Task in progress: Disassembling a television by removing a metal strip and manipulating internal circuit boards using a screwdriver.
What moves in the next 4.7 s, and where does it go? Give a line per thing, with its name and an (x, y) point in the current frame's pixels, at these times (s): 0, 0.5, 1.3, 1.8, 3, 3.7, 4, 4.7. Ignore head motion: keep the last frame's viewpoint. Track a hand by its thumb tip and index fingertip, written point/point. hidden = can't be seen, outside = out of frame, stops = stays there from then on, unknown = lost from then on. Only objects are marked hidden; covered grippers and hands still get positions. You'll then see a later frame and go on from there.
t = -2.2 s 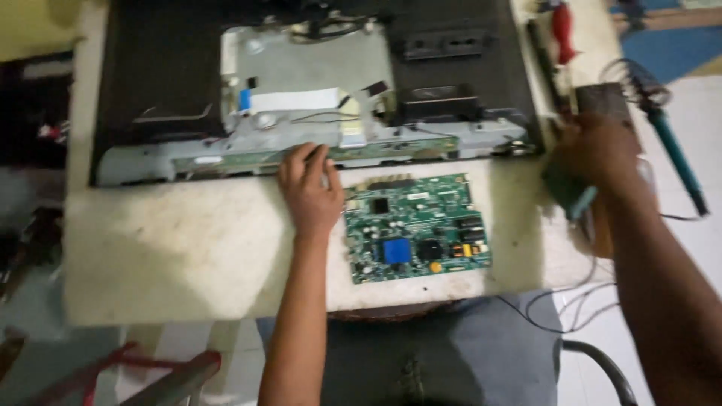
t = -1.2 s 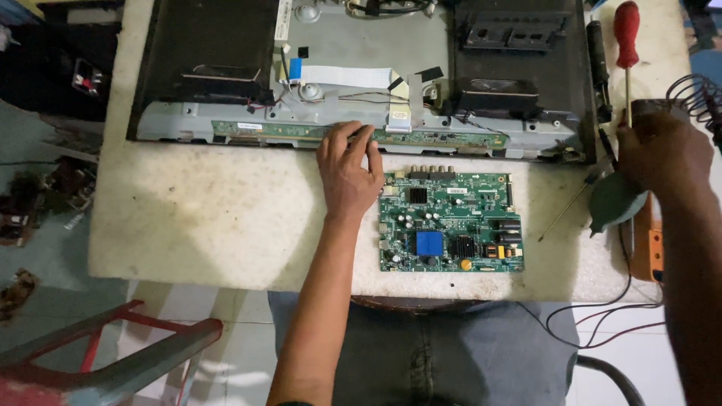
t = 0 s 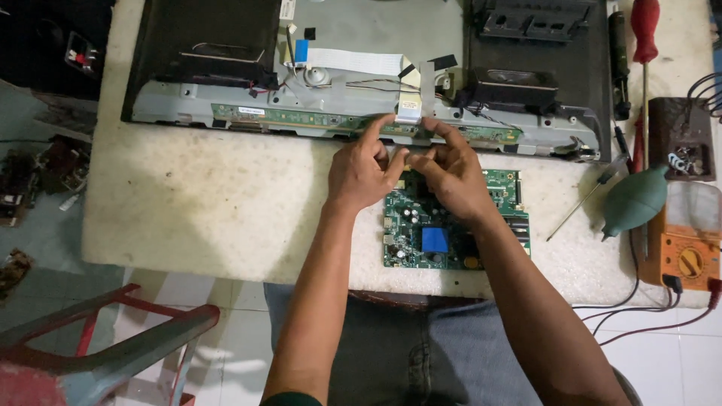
small screwdriver with clear and blue handle: (585, 197) (585, 197) (585, 197) (585, 197) (585, 197) (585, 197) (585, 197) (584, 230)
left hand: (403, 154)/(395, 117) (408, 154)/(391, 113) (410, 124)/(381, 127) (411, 120)/(391, 120) (405, 122)/(380, 114) (351, 148)/(354, 138) (357, 148)/(360, 140) (361, 149)/(363, 144)
right hand: (412, 158)/(425, 120) (420, 163)/(422, 119) (486, 160)/(502, 129) (477, 165)/(498, 130) (473, 175)/(497, 133) (573, 199)/(584, 166) (563, 202)/(578, 185) (556, 215)/(578, 193)

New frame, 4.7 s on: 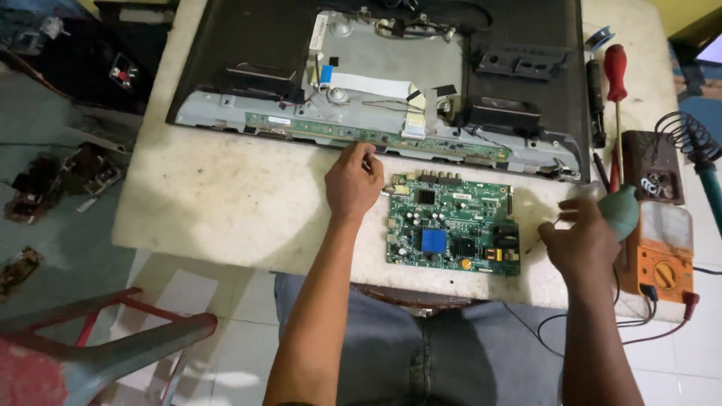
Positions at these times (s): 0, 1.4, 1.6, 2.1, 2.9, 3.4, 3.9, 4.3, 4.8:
small screwdriver with clear and blue handle: (561, 221) (574, 243) (619, 228) (587, 214) (558, 215) (562, 222) stops
left hand: (370, 157)/(373, 153) (373, 159)/(377, 155) (377, 157)/(379, 152) (555, 334)/(534, 352) (394, 133)/(393, 134) stops
right hand: (544, 224)/(563, 205) (577, 275)/(572, 274) (590, 260)/(587, 259) (554, 191)/(556, 188) (541, 188)/(540, 186) stops

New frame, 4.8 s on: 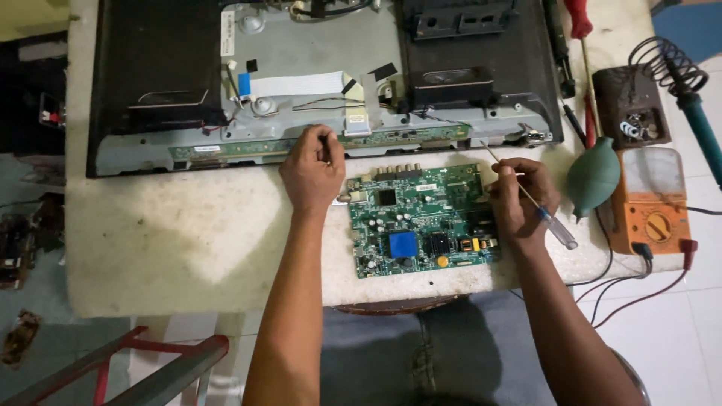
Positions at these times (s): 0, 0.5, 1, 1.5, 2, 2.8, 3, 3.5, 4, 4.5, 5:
small screwdriver with clear and blue handle: (530, 197) (529, 195) (529, 195) (531, 196) (532, 196) (526, 198) (525, 200) (520, 201) (418, 199) (426, 189) (420, 192)
right hand: (507, 165)/(505, 163) (506, 163)/(503, 161) (507, 163)/(504, 160) (508, 163)/(504, 160) (506, 162)/(504, 159) (501, 168)/(503, 163) (499, 167)/(501, 163) (493, 166)/(496, 160) (391, 176)/(383, 163) (396, 164)/(388, 153) (393, 169)/(392, 157)

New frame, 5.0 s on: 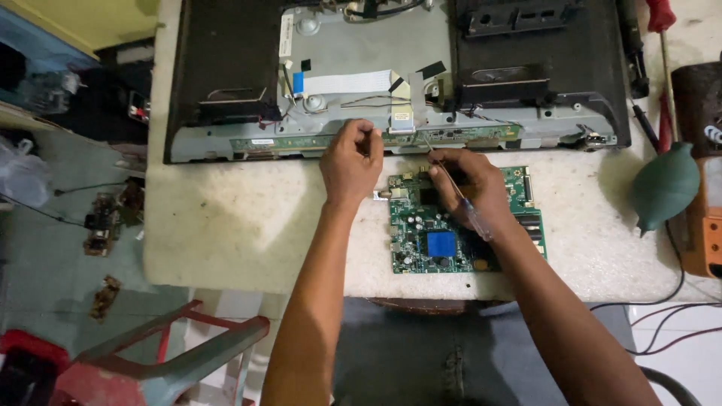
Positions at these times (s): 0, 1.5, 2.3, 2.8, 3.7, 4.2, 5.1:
small screwdriver with clear and blue handle: (459, 192) (489, 129) stops
left hand: (377, 133)/(373, 131) (394, 146)/(386, 132) stops
right hand: (433, 167)/(433, 155) (454, 122)/(462, 127) (457, 128)/(449, 125) (461, 126)/(477, 126) stops

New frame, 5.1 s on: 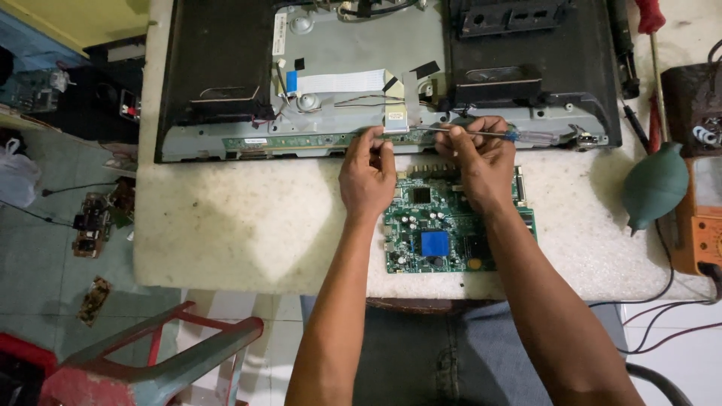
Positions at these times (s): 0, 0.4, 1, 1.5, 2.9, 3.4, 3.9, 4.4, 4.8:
small screwdriver with clear and blue handle: (485, 133) (484, 134) (487, 134) (487, 133) (485, 137) (486, 140) (502, 144) (498, 143) (493, 137)
left hand: (388, 144)/(383, 130) (386, 145)/(382, 130) (380, 134)/(404, 125) (389, 139)/(404, 124) (400, 154)/(384, 133) (393, 149)/(381, 127) (417, 130)/(382, 140) (418, 121)/(389, 130) (381, 118)/(379, 115)
right hand: (455, 126)/(469, 127) (452, 128)/(465, 126) (450, 130)/(463, 126) (451, 131)/(465, 132) (449, 130)/(461, 130) (447, 130)/(463, 130) (471, 127)/(482, 132) (475, 136)/(476, 139) (468, 130)/(474, 135)

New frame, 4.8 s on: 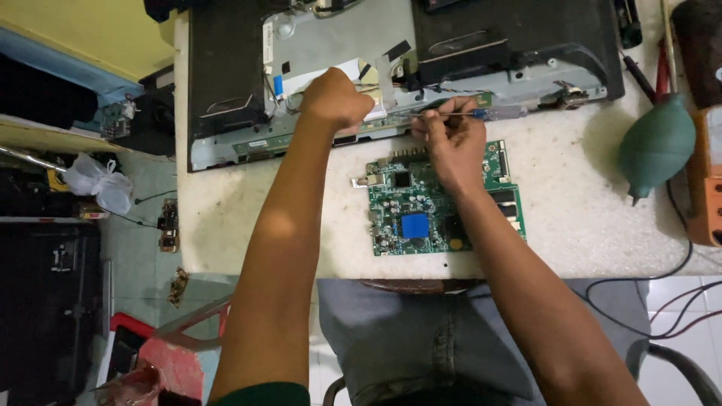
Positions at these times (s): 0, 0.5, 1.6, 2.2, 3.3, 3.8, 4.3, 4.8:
small screwdriver with clear and blue handle: (458, 114) (458, 108) (460, 105) (463, 102) (425, 168) (318, 169) (302, 152) (308, 152)
left hand: (352, 109)/(347, 107) (358, 112)/(359, 116) (376, 133)/(364, 121) (388, 125)/(367, 117) (356, 145)/(353, 130) (330, 159)/(334, 139) (328, 142)/(318, 137) (334, 141)/(323, 142)
right hand: (432, 110)/(440, 114) (430, 105)/(431, 111) (432, 101)/(438, 104) (432, 102)/(440, 101) (395, 153)/(389, 152) (386, 119)/(354, 114) (389, 117)/(357, 125) (394, 118)/(358, 118)

